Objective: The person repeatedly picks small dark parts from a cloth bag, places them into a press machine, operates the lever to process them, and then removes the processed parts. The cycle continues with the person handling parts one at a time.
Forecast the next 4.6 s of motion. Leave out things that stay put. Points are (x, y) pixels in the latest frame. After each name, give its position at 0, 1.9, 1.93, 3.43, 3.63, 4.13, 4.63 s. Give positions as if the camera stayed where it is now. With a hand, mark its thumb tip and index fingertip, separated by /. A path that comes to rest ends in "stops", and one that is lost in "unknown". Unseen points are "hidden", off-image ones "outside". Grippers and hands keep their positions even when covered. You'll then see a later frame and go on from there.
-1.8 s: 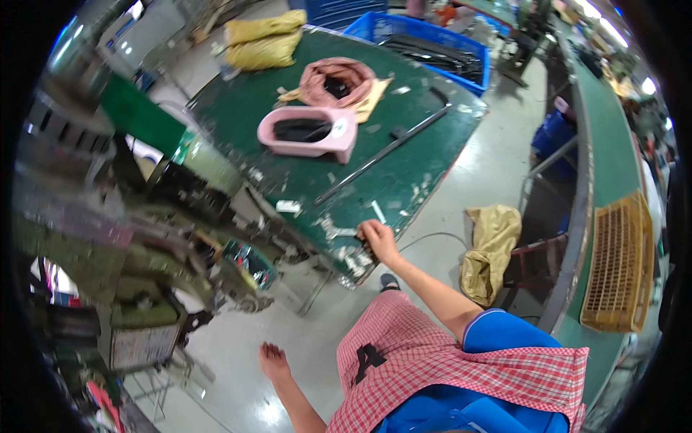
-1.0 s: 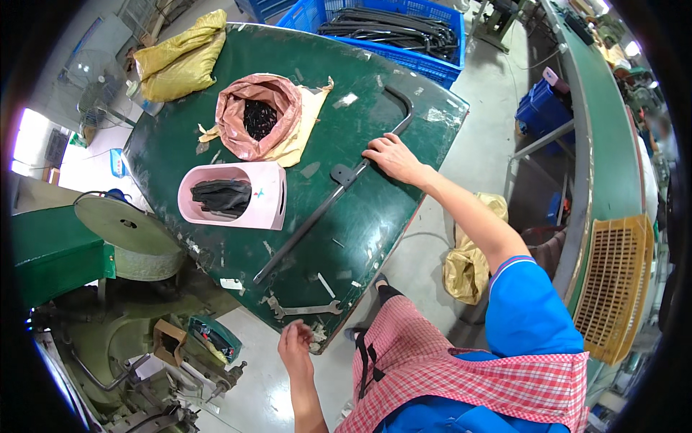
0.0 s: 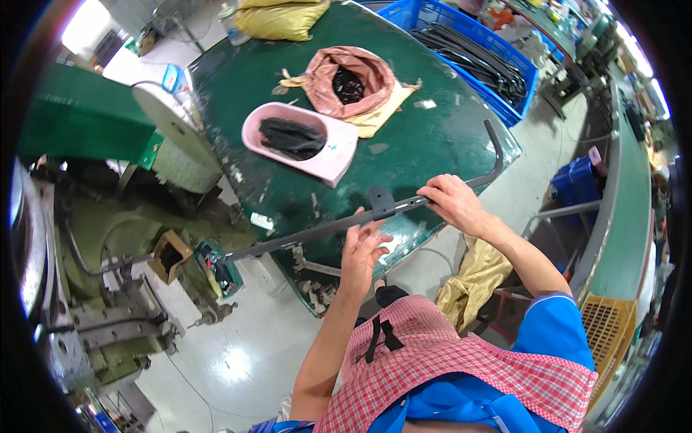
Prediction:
black bent metal tube: (376, 214) (371, 190) stops
small black rivet: hidden hidden hidden (203, 357) (213, 358) (241, 346) hidden
left hand: (375, 234)/(367, 213) (208, 334)/(215, 331) (206, 334)/(213, 331) (202, 363)/(197, 355) (213, 365)/(208, 356) (231, 352)/(243, 352) (241, 348)/(249, 344)
right hand: (433, 207)/(425, 193) (262, 287)/(257, 291) (260, 287)/(254, 292) (215, 350)/(211, 350) (222, 359)/(218, 357) (247, 350)/(242, 341) (256, 337)/(252, 331)

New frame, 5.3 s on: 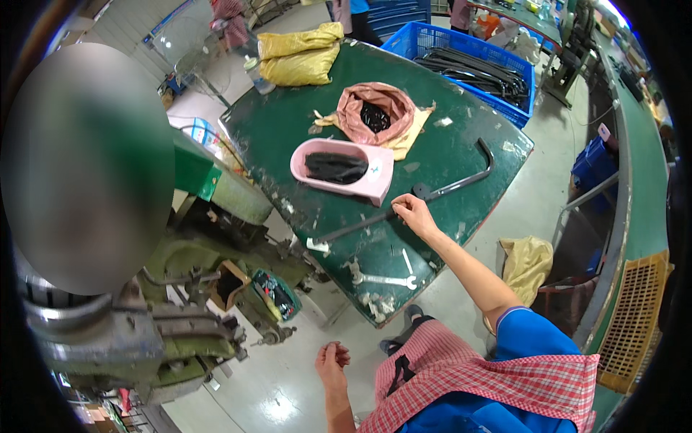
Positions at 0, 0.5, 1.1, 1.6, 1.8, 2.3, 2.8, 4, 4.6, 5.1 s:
left hand: (332, 344)/(337, 344) (350, 304)/(357, 303) (331, 332)/(336, 330) (277, 362)/(275, 360) (287, 353)/(279, 350) (291, 336)/(282, 333) (290, 337)/(280, 333) (289, 337)/(280, 333) (296, 338)/(295, 338) (290, 349)/(296, 342)
right hand: (395, 205)/(394, 204) (383, 122)/(383, 122) (379, 116)/(381, 112) (327, 325)/(319, 322) (312, 336)/(307, 335) (294, 330)/(287, 332) (289, 325)/(299, 339) (289, 326)/(297, 336) (315, 326)/(314, 340) (324, 335)/(321, 344)

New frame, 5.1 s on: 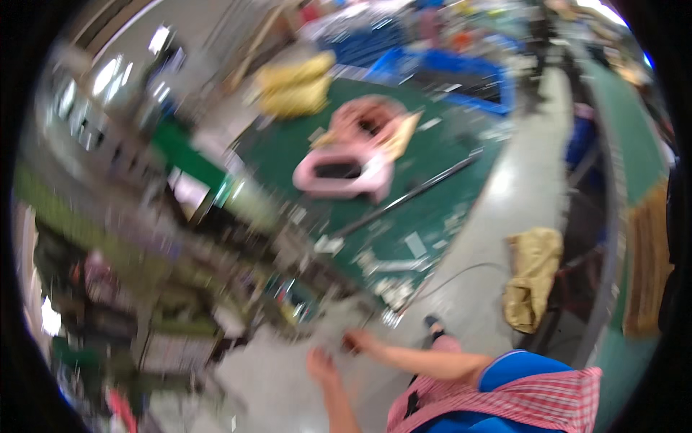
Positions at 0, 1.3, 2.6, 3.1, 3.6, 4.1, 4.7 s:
small black rivet: hidden hidden hidden hidden (330, 308) (341, 323) hidden
left hand: (312, 351)/(317, 345) (288, 347)/(297, 344) (278, 345)/(291, 337) (260, 329)/(276, 323) (315, 338)/(318, 333) (344, 327)/(337, 321) (363, 344)/(361, 340)
right hand: (347, 332)/(344, 343) (315, 295)/(305, 305) (311, 286)/(301, 298) (282, 304)/(276, 317) (328, 293)/(312, 296) (347, 292)/(322, 312) (364, 336)/(351, 334)

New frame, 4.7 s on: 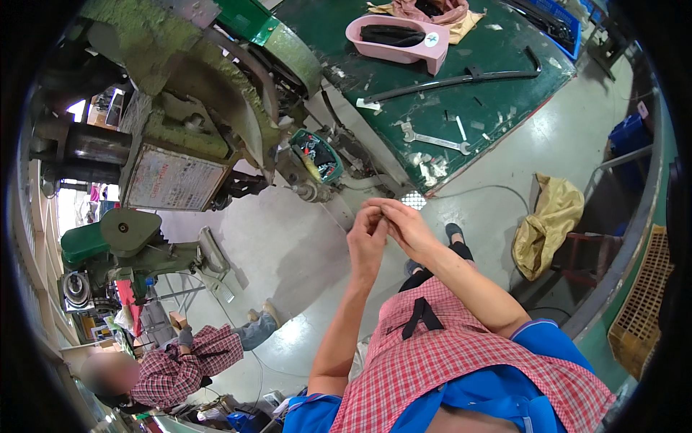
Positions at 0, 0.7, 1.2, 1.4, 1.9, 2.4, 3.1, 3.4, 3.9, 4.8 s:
left hand: (383, 216)/(381, 211) (310, 186)/(293, 181) (310, 197)/(295, 193) (322, 229)/(313, 224) (348, 277)/(352, 275) (347, 289)/(352, 287) (364, 283)/(367, 279) (332, 245)/(336, 245) (334, 214)/(331, 213) (340, 202)/(330, 199)
right hand: (386, 206)/(371, 203) (368, 208)/(363, 213) (377, 231)/(375, 236) (409, 235)/(405, 238) (502, 259)/(501, 263) (492, 266)/(492, 269) (475, 242)/(477, 245) (386, 223)/(382, 228) (339, 203)/(338, 209) (340, 190)/(328, 198)

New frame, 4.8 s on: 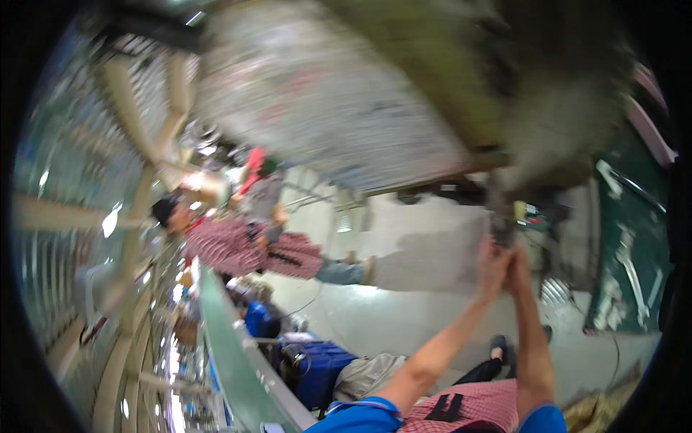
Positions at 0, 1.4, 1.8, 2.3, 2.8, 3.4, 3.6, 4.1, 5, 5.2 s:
left hand: (508, 253)/(502, 242) (501, 250)/(498, 251) (501, 252)/(499, 246) (493, 253)/(489, 249) (493, 247)/(492, 245) (501, 253)/(500, 251) (501, 251)/(500, 244) (506, 247)/(505, 244) (588, 255)/(584, 251) (642, 154)/(623, 154)
right hand: (518, 243)/(501, 240) (505, 237)/(502, 257) (513, 240)/(497, 243) (498, 247)/(490, 250) (501, 234)/(494, 253) (504, 236)/(496, 252) (505, 237)/(500, 253) (511, 233)/(496, 238) unknown

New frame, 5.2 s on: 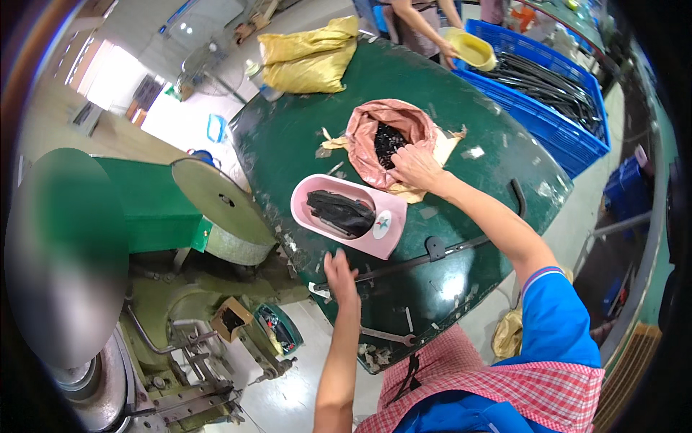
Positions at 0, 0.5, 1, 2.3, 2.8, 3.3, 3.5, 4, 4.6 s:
pink plastic tub with black strips: (349, 214) (331, 218) stops
pink and tan cloth bag of small dark parts: (391, 145) (393, 159) (399, 169) (397, 121) stops
left hand: (339, 254)/(331, 253) (315, 239)/(312, 235) (412, 209)/(402, 198) (378, 379)/(382, 369) (291, 406)/(296, 400) (307, 410)/(310, 408) (307, 410)/(310, 405) (297, 401)/(301, 395) (256, 374)/(244, 369)
right hand: (391, 171)/(402, 164) (406, 199)/(414, 198) (412, 187)/(418, 188) (358, 303)/(358, 298) (268, 322)/(266, 324) (193, 296)/(196, 307) (202, 282)/(199, 302) (206, 270)/(207, 279) (307, 341)/(305, 348)

